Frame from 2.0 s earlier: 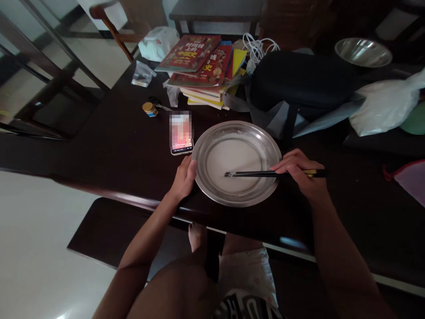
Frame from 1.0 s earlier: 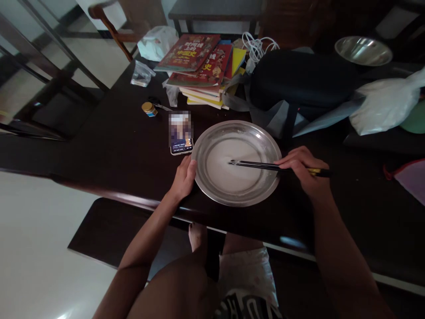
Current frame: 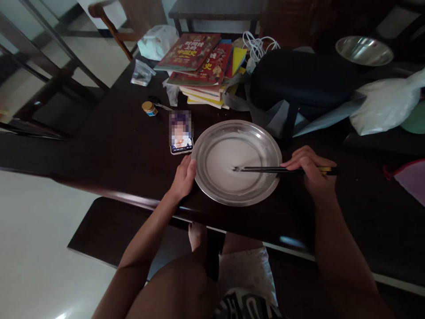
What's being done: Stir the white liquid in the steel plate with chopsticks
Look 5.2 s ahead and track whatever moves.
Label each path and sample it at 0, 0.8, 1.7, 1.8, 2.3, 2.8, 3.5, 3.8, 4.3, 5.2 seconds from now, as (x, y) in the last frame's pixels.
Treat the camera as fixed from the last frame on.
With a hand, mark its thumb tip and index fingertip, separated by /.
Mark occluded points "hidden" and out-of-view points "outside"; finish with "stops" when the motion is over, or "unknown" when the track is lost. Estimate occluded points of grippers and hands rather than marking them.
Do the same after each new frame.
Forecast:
pair of black chopsticks: (286, 169) (277, 168) (278, 168) (284, 170) (279, 168) (276, 174) (280, 168) (280, 169) (275, 174) (277, 170)
right hand: (294, 158)/(282, 170) (286, 162)/(276, 171) (287, 163)/(276, 172) (293, 160)/(281, 172) (288, 163)/(278, 172) stops

